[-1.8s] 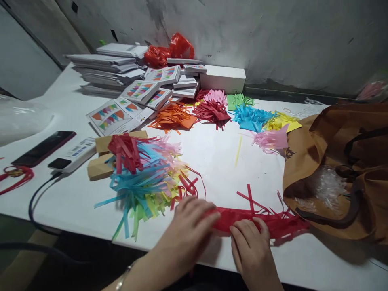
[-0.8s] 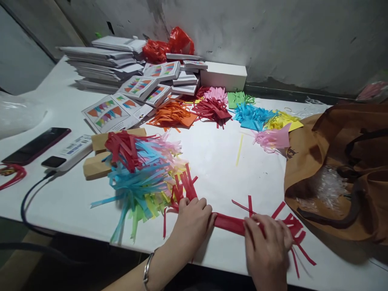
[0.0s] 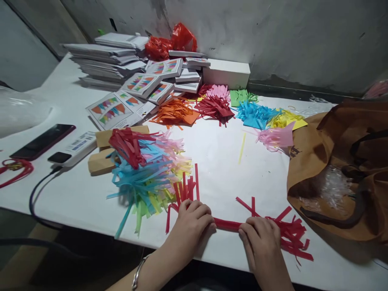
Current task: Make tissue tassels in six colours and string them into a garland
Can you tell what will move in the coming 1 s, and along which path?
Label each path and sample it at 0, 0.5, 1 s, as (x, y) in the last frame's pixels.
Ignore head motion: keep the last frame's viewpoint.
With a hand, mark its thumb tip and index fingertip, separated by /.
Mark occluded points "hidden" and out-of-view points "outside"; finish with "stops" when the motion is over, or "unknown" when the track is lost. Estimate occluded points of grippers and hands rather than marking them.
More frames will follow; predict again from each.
right hand: (244, 228)/(239, 230) (234, 229)/(226, 228) (237, 228)/(231, 230)

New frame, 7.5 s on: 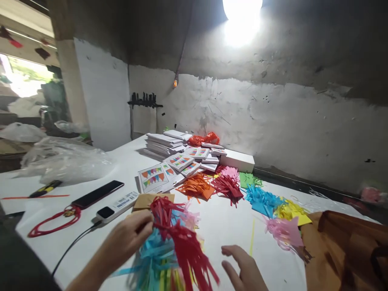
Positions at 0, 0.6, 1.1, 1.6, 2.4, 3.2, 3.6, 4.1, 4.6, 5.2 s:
red tissue tassel: (187, 249) (173, 230) stops
orange fringed tissue sheet: hidden hidden hidden hidden hidden hidden hidden hidden (224, 192) (246, 211)
stack of orange fringed tissue: (196, 187) (196, 187) (197, 187) (198, 187) (200, 189) (199, 190) (202, 189) (203, 189) (202, 189) (202, 180)
left hand: (155, 225)/(152, 234) (203, 191)/(202, 188) (203, 193)/(201, 192) (201, 198)/(201, 195) (203, 194)/(201, 193) (206, 193)/(204, 193) (203, 190)/(204, 189) (213, 192)/(210, 194) (200, 168)/(197, 172) (225, 190)/(226, 173)
right hand: (223, 253)/(220, 245) (199, 192)/(201, 189) (205, 189)/(206, 189) (205, 194)/(204, 196) (205, 192)/(207, 191) (207, 193)/(207, 194) (213, 191)/(213, 191) (216, 186)/(216, 185) (245, 186)/(245, 185) (253, 199)/(256, 186)

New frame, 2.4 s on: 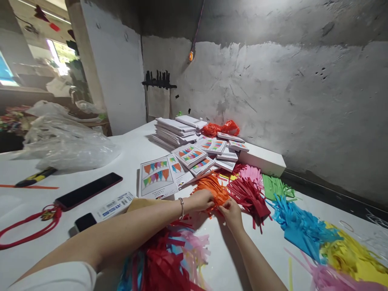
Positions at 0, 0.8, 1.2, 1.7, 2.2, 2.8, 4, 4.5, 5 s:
orange fringed tissue sheet: hidden hidden hidden hidden (247, 211) (295, 273) hidden hidden hidden
stack of orange fringed tissue: (212, 191) (211, 191) (215, 191) (217, 191) (215, 193) (215, 180) stops
left hand: (216, 204)/(214, 201) (221, 204)/(217, 203) (217, 200)/(219, 198) (230, 206)/(227, 207) (216, 173)/(210, 176) (254, 219)/(256, 188) unknown
right hand: (220, 201)/(221, 199) (222, 203)/(221, 203) (230, 201)/(230, 200) (236, 197)/(235, 194) (278, 204)/(276, 201) (309, 251)/(313, 224) unknown

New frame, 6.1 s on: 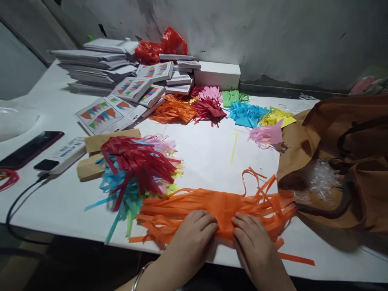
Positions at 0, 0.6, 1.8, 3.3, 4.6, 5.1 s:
left hand: (211, 232)/(220, 233) (210, 201)/(208, 209) (217, 220)/(218, 222) (210, 221)/(210, 225) (214, 216)/(213, 221) (210, 212)/(211, 214)
right hand: (242, 238)/(231, 232) (237, 205)/(238, 217) (230, 222)/(225, 215) (240, 225)/(229, 221) (225, 216)/(222, 223) (234, 211)/(230, 218)

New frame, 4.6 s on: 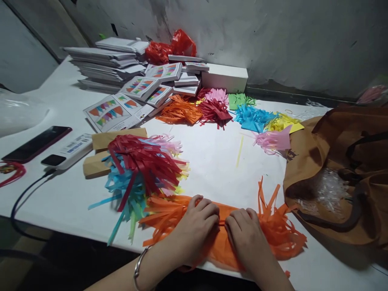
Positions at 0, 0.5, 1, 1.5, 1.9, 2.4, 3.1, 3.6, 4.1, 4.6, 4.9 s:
orange fringed tissue sheet: (222, 221) (225, 222) (230, 216) (218, 204) (252, 199) (264, 220) (289, 263) (274, 244) (274, 244) (274, 243) (270, 262)
orange fringed tissue sheet: (222, 251) (222, 251) (222, 251) (222, 251) (240, 234) (230, 206) (217, 200) stops
left hand: (220, 222)/(218, 228) (215, 217)/(215, 219) (224, 220)/(223, 225) unknown
right hand: (231, 222)/(227, 230) (240, 218)/(236, 225) (235, 225)/(227, 228) (230, 219)/(228, 224) (279, 212)/(269, 213) unknown

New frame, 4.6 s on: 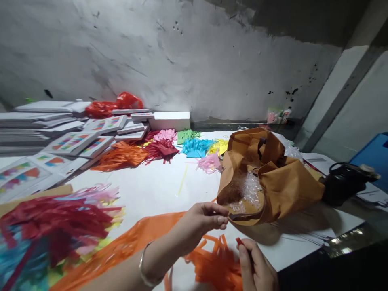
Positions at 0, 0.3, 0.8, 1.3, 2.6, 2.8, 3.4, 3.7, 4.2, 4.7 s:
orange fringed tissue sheet: (218, 264) (205, 285) outside outside (166, 255) (99, 210) (100, 201) stops
orange fringed tissue sheet: (155, 233) (155, 233) (155, 233) (155, 233) (155, 233) (155, 233) (159, 247) (160, 262) (170, 252) (173, 252)
left hand: (229, 220)/(228, 215) (192, 251)/(193, 251) (161, 277)/(161, 282) (145, 290)/(151, 287) (45, 285)/(62, 278) outside (146, 276)/(151, 276) outside (145, 250)/(146, 261) (147, 249)/(147, 261)
right hand: (243, 248)/(237, 246) (208, 265)/(200, 267) (176, 283)/outside outside unknown

